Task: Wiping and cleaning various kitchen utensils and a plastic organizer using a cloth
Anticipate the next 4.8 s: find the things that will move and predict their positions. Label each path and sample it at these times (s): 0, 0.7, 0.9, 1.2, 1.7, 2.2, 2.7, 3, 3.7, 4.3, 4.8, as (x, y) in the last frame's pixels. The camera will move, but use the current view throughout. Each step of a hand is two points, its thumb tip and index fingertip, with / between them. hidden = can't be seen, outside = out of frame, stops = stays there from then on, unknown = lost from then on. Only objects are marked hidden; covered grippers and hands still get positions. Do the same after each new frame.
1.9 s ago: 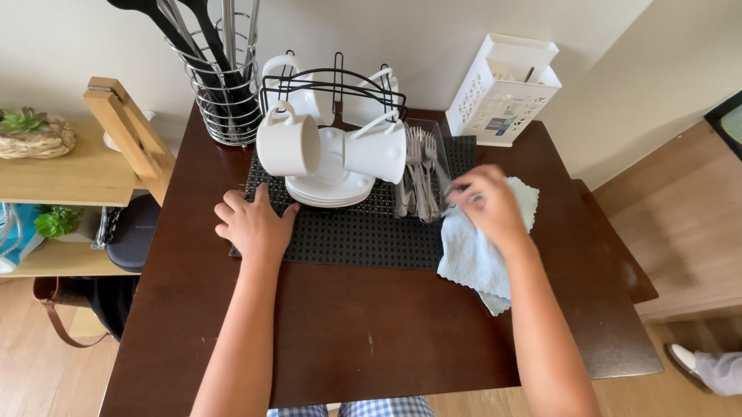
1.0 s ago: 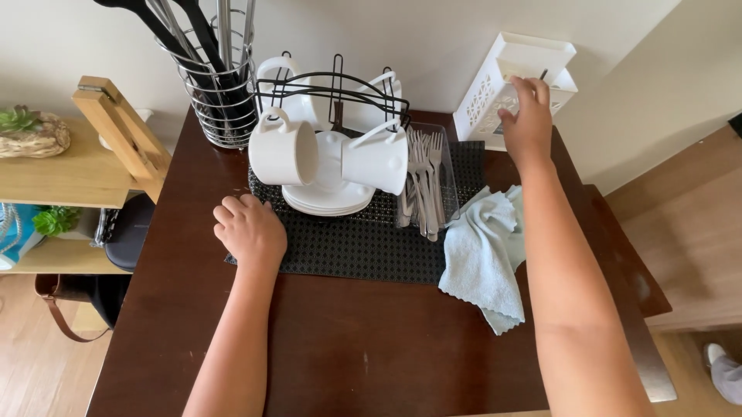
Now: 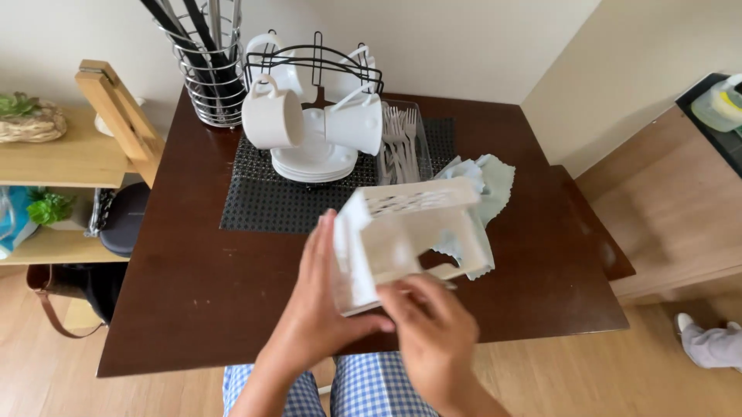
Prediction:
white plastic utensil holder: (403, 241) (321, 234) stops
light blue cloth: (482, 206) (482, 206) (465, 203) (465, 202) (495, 285) (351, 316) (354, 323) (392, 280) (369, 329) (475, 341) (553, 351)
metal chopstick: hidden hidden hidden (330, 253) (403, 259) (423, 272) (415, 276) (389, 315) hidden hidden (384, 288)
metal chopstick: hidden hidden hidden (330, 248) (394, 248) (419, 270) (412, 275) (385, 315) hidden hidden (381, 276)
left hand: (389, 323)/(327, 217) (320, 293)/(238, 215) (347, 266)/(342, 243) (292, 255)/(288, 250) (311, 351)/(293, 365) (369, 345)/(357, 330) (368, 354)/(377, 331) (377, 348)/(378, 355) (355, 359)/(366, 337) unknown
right hand: (398, 292)/(385, 287) (462, 225)/(478, 206) (446, 248)/(459, 230) (447, 240)/(475, 224) (515, 319)/(536, 293) (395, 300)/(395, 276) (392, 313)/(391, 297) (438, 237)/(428, 230) (378, 372)/(369, 381) unknown

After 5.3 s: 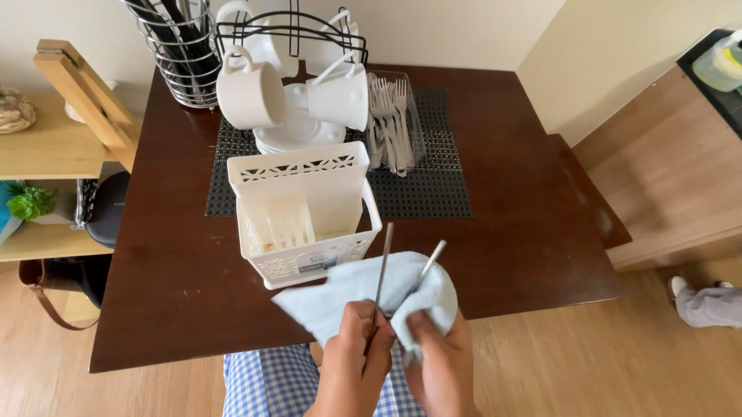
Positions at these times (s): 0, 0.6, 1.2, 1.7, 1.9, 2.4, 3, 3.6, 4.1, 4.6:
light blue cloth: (377, 297) (367, 296) (371, 302) (508, 254) (482, 282) (425, 287) (433, 231) (427, 259) (438, 294) (397, 304)
metal chopstick: (415, 285) (439, 237) (426, 236) (451, 312) (451, 276) (432, 171) (384, 139) (379, 144) stops
metal chopstick: (380, 284) (353, 305) (373, 310) (369, 326) (328, 311) (373, 299) (392, 334) (407, 347) (386, 306) (439, 313)
left hand: (391, 327)/(380, 326) (365, 326)/(361, 339) (387, 332)/(382, 336) (375, 342)/(375, 333) (362, 330)/(366, 321) (384, 327)/(394, 300) (392, 365)/(402, 330) (402, 377)/(412, 351) (383, 348)/(403, 335) (403, 366)/(407, 393)
right hand: (414, 310)/(413, 291) (398, 296)/(397, 280) (406, 293)/(403, 285) (590, 241)/(632, 235) (559, 281)/(525, 238) (413, 211)/(425, 234) (396, 141)/(419, 140) (383, 187)/(389, 186) (463, 244)/(460, 235) (472, 264)/(446, 258)

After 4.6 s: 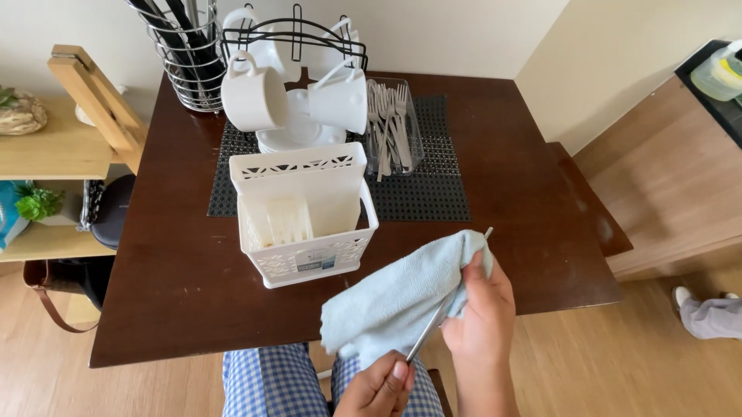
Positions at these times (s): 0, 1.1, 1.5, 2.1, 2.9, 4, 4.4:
light blue cloth: (400, 297) (387, 300) (360, 334) (392, 392) (394, 271) (372, 323) (348, 322)
metal chopstick: (442, 308) (451, 248) (453, 256) (367, 331) hidden (387, 143) (387, 143)
white slotted plastic insert: (284, 221) (284, 221) (284, 221) (284, 221) hidden (358, 275) (351, 293)
left hand: (406, 360)/(410, 387) (404, 350)/(407, 376) (390, 366)/(373, 357) (362, 291)/(374, 315) (296, 232)/(290, 223) (327, 332)/(313, 349) (312, 346)/(299, 361)
right hand: (474, 258)/(448, 253) (445, 270)/(420, 268) (423, 346)/(415, 331) (403, 378)/(380, 382) (397, 165)/(388, 174) (392, 286)/(394, 291) (349, 332)/(362, 323)

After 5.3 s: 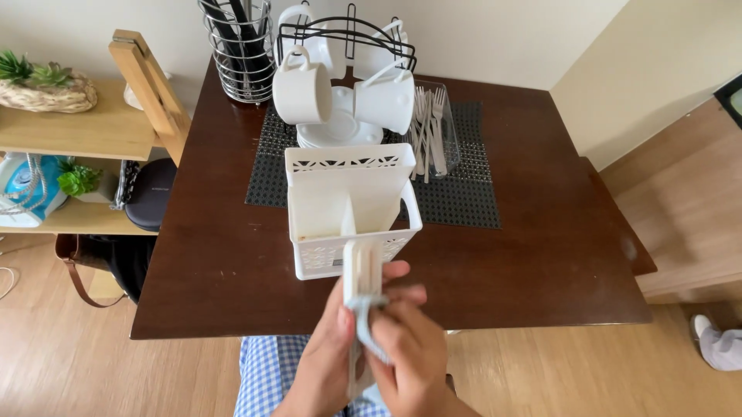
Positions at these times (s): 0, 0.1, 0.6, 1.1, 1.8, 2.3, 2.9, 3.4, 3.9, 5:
white plastic utensil holder: (350, 211) (350, 211) (350, 211) (350, 211) (350, 211) (350, 211) (350, 211) (350, 211) (347, 208) (309, 231)
light blue cloth: (368, 327) (368, 298) (378, 283) (401, 311) (432, 312) (431, 333) (423, 358) (466, 272) (461, 288) (441, 297)
white slotted plastic insert: (362, 303) (365, 288) (362, 282) (379, 309) (395, 314) (397, 307) (399, 304) (482, 181) (445, 187) (445, 187)
left hand: (344, 310)/(372, 251) (343, 293)/(398, 263) (346, 285)/(385, 256) (362, 320)/(392, 277) (415, 338)/(395, 306) (400, 324)/(392, 287) (394, 324)/(403, 279) (349, 266)/(302, 206) (337, 262)/(273, 157) (330, 286)/(202, 250)
right hand: (370, 337)/(362, 319) (367, 307)/(367, 293) (379, 285)/(386, 278) (400, 305)/(414, 297) (431, 302)/(442, 294) (415, 309)/(440, 321) (409, 309)/(394, 287) (494, 171)/(498, 187) (494, 194)/(492, 194) (476, 258)/(489, 249)

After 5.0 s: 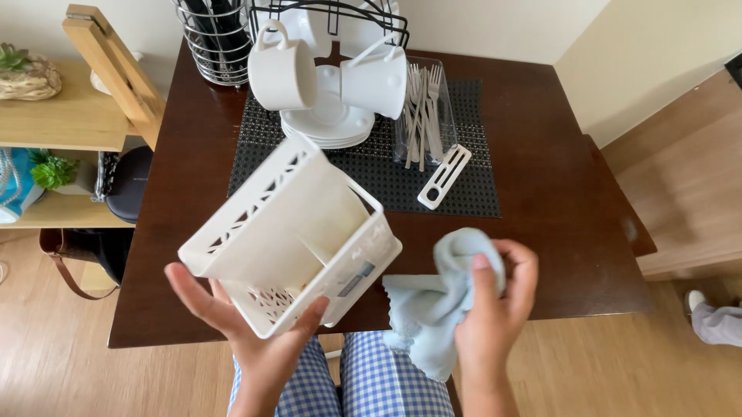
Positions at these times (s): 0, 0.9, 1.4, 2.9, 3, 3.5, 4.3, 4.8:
white plastic utensil holder: (296, 237) (321, 242) (313, 237) (322, 243) (323, 245) (349, 254) (348, 232) (346, 231)
light blue cloth: (441, 301) (349, 271) (390, 265) (428, 314) (416, 339) (435, 346) (414, 301) (341, 288)
left hand: (320, 298)/(173, 266) (279, 283)/(259, 271) (314, 291)/(274, 296) (321, 300)/(281, 304) (321, 301)/(280, 302) (299, 278)/(290, 232) (334, 303)/(304, 275) (338, 320)/(308, 307)
right hand: (478, 260)/(492, 250) (344, 284)/(341, 260) (286, 209)/(263, 205) (386, 279)/(367, 249) (393, 318)/(376, 298) (412, 245)/(400, 218) (386, 266)/(368, 244) (344, 288)/(327, 269)

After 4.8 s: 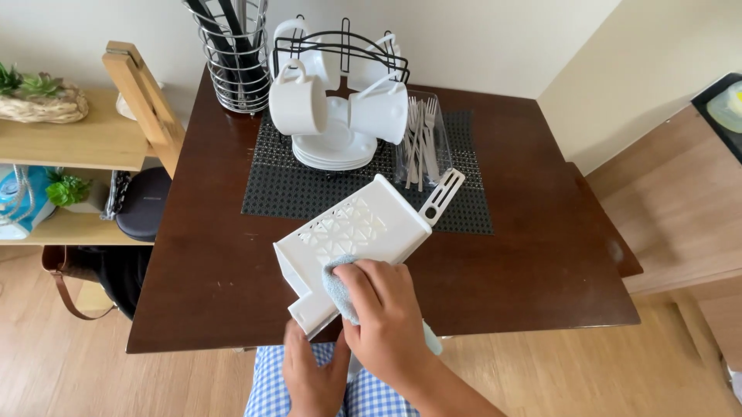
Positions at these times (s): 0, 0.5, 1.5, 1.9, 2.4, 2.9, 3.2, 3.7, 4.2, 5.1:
white plastic utensil holder: (350, 246) (335, 256) (347, 240) (333, 257) (332, 269) (315, 271) (314, 272) (307, 278) (315, 280) (337, 254)
light blue cloth: (350, 292) (409, 305) (380, 294) (410, 282) (420, 279) (411, 311) (405, 299) (397, 264) (381, 251) (420, 306)
left hand: (342, 330)/(315, 317) (329, 330)/(328, 318) (316, 337)/(313, 350) (327, 330)/(321, 317) (307, 332)/(291, 328) (271, 303)/(273, 310) (279, 298)/(273, 294) (268, 295)/(276, 282) (286, 298)/(289, 292) (306, 301)/(295, 269)
right hand: (352, 293)/(338, 274) (378, 222)/(363, 222) (315, 271)/(289, 265) (379, 202)/(384, 199) (406, 250)/(412, 234) (410, 308)/(406, 279) (406, 279)/(392, 272) (299, 233)/(302, 225) (272, 249)/(273, 240) (378, 291)/(377, 277)

